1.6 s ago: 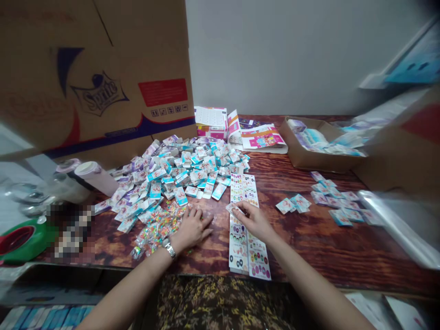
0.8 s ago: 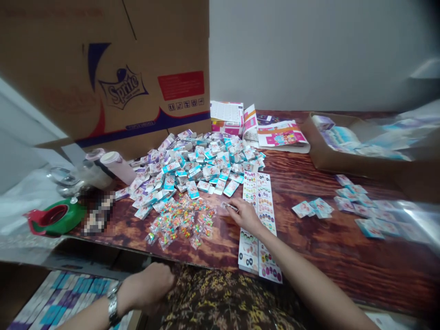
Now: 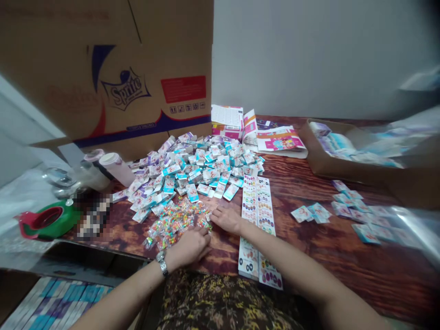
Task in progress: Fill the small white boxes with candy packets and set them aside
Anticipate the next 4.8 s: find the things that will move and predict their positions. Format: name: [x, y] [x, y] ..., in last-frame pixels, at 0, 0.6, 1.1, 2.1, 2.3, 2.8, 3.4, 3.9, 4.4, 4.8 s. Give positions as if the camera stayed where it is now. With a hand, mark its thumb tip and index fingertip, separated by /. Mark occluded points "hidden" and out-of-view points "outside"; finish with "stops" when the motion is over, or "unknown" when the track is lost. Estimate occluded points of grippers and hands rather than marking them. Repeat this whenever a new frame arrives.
small white and blue box: [231, 192] [236, 183] [232, 212] [232, 225] [231, 229] [233, 233] [235, 233] [235, 230] [236, 228] [235, 226]
small sticker sheet: [213, 214] [232, 228] [245, 229] [244, 237] [244, 239] [240, 234] hidden hidden hidden hidden
clear packet of colorful candy: [206, 230] [230, 232] [241, 223] [240, 230] [238, 231] hidden hidden hidden hidden hidden
left hand: [211, 244]/[209, 240] [239, 193]/[239, 192] [230, 212]/[229, 196] [231, 235]/[233, 218] [227, 236]/[236, 219] [221, 234]/[235, 221] [222, 236]/[234, 220] [225, 235]/[236, 221] [230, 238]/[238, 229] [229, 235]/[236, 225]
right hand: [214, 218]/[212, 219] [237, 232]/[234, 231] [243, 226]/[242, 228] [239, 234]/[240, 235] [240, 235]/[241, 238] [238, 231]/[241, 232] [241, 234]/[239, 222] [240, 232]/[234, 223] [239, 230]/[235, 219] [243, 229]/[239, 227]

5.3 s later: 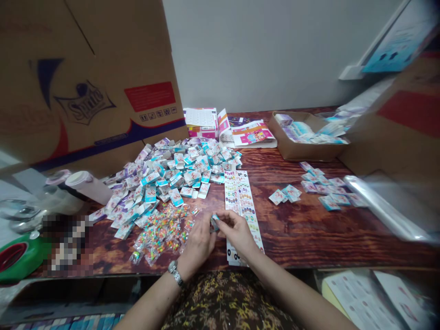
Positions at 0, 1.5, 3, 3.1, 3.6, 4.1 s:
small white and blue box: [215, 222] [262, 193] stops
small sticker sheet: hidden [236, 217] [216, 235] [213, 237] [194, 210] hidden
left hand: [211, 231]/[214, 212] [235, 227]/[231, 206] [208, 235]/[215, 235] [206, 236]/[213, 239] [187, 223]/[190, 221] [209, 190]/[209, 186]
right hand: [217, 219]/[215, 215] [245, 210]/[237, 208] [217, 229]/[217, 231] [213, 236]/[212, 232] [197, 211]/[194, 213] [204, 212]/[202, 217]

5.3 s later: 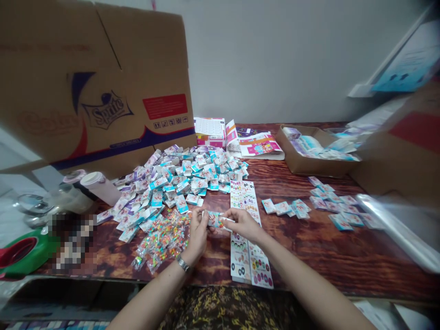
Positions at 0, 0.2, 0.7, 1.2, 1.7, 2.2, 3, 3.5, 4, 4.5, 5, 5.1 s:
small white and blue box: [214, 219] [214, 219] [217, 226] [215, 225] [215, 226] [219, 228] [220, 229] [220, 228] [221, 227] [223, 224] [219, 225] [220, 226]
left hand: [208, 212]/[207, 211] [210, 213]/[208, 213] [213, 219]/[211, 220] [212, 221]/[210, 222] [211, 221]/[210, 222] [216, 222]/[215, 220] [214, 238]/[221, 221] [214, 235]/[221, 220] [219, 236]/[226, 222] [221, 234]/[225, 221] [215, 235]/[223, 220] [215, 236]/[222, 220]
right hand: [222, 220]/[223, 222] [226, 216]/[224, 216] [227, 224]/[227, 218] [229, 226]/[222, 227] [227, 228]/[226, 225] [227, 229]/[228, 220] [226, 228]/[224, 222] [226, 227]/[225, 222] [227, 227]/[224, 218] [231, 229]/[226, 227] [225, 224]/[222, 221] [223, 224]/[222, 220]

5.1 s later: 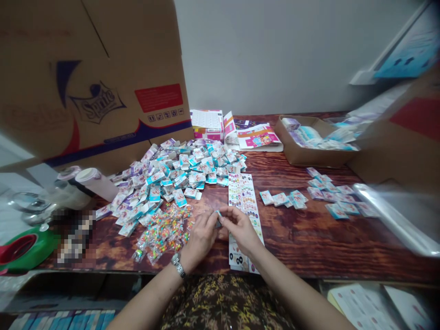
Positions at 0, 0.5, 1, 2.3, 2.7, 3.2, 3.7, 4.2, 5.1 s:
small white and blue box: [218, 218] [219, 219] [267, 193] [272, 181] stops
small sticker sheet: hidden hidden hidden [225, 222] [226, 222] [211, 245] [204, 217] [203, 222] [217, 210]
clear packet of colorful candy: hidden hidden hidden hidden hidden hidden [200, 225] [200, 227] [212, 210]
left hand: [213, 228]/[220, 212] [216, 226]/[216, 205] [223, 227]/[220, 207] [225, 215]/[226, 211] [225, 223]/[226, 211] [199, 244]/[205, 246] [202, 241]/[202, 229] [207, 246]/[205, 228] [194, 198]/[197, 197]
right hand: [220, 216]/[219, 212] [224, 221]/[218, 211] [267, 197]/[264, 188] [231, 232]/[223, 232] [227, 217]/[225, 212] [209, 246]/[208, 245] [207, 218]/[205, 218] [208, 224]/[207, 225] [214, 210]/[221, 217]

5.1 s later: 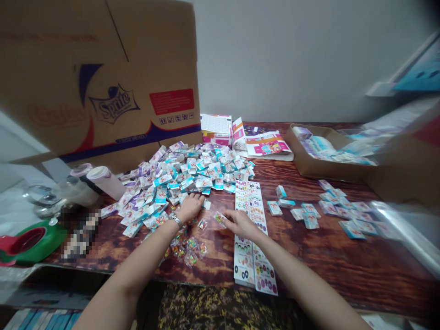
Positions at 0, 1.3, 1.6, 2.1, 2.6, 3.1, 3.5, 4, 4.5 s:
small white and blue box: [197, 197] [221, 222] [222, 222] [225, 222] [223, 222] [221, 224] [219, 223] [326, 208] [326, 208]
left hand: [200, 203]/[203, 202] [218, 229]/[221, 216] [215, 229]/[222, 217] [216, 232]/[226, 216] [219, 233]/[225, 224] [217, 231]/[224, 219] [217, 232]/[220, 212] [228, 235]/[224, 210] [236, 237]/[238, 221]
right hand: [220, 219]/[228, 226] [225, 222]/[225, 219] [226, 224]/[226, 215] [227, 222]/[222, 206] [229, 223]/[224, 214] [227, 222]/[222, 219] [227, 224]/[220, 220] [270, 208]/[263, 200] [257, 225]/[252, 217]

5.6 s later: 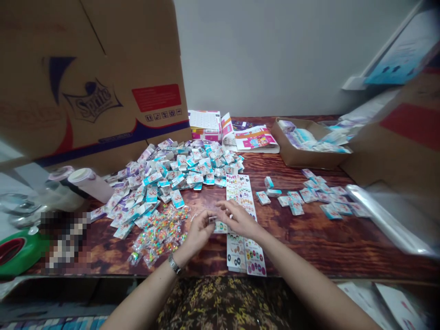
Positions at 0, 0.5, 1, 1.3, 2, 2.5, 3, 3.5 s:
small white and blue box: hidden hidden hidden [200, 171] [203, 209] [206, 214] [208, 219] [210, 221]
small sticker sheet: [220, 224] [203, 208] [194, 217] [201, 215] [216, 210] [217, 216] [217, 215] hidden
clear packet of colorful candy: hidden [180, 212] [190, 219] [187, 218] [211, 210] hidden hidden hidden
left hand: [217, 224]/[219, 217] [187, 209]/[186, 204] [185, 202]/[188, 199] [201, 180]/[205, 172] [198, 196]/[199, 204] [206, 204]/[203, 210] [209, 213]/[208, 214] [210, 230]/[212, 215]
right hand: [219, 215]/[215, 207] [203, 209]/[203, 210] [197, 222]/[195, 222] [195, 220]/[194, 222] [213, 211]/[212, 208] [210, 218]/[215, 221] [211, 217]/[215, 213] [215, 220]/[215, 215]

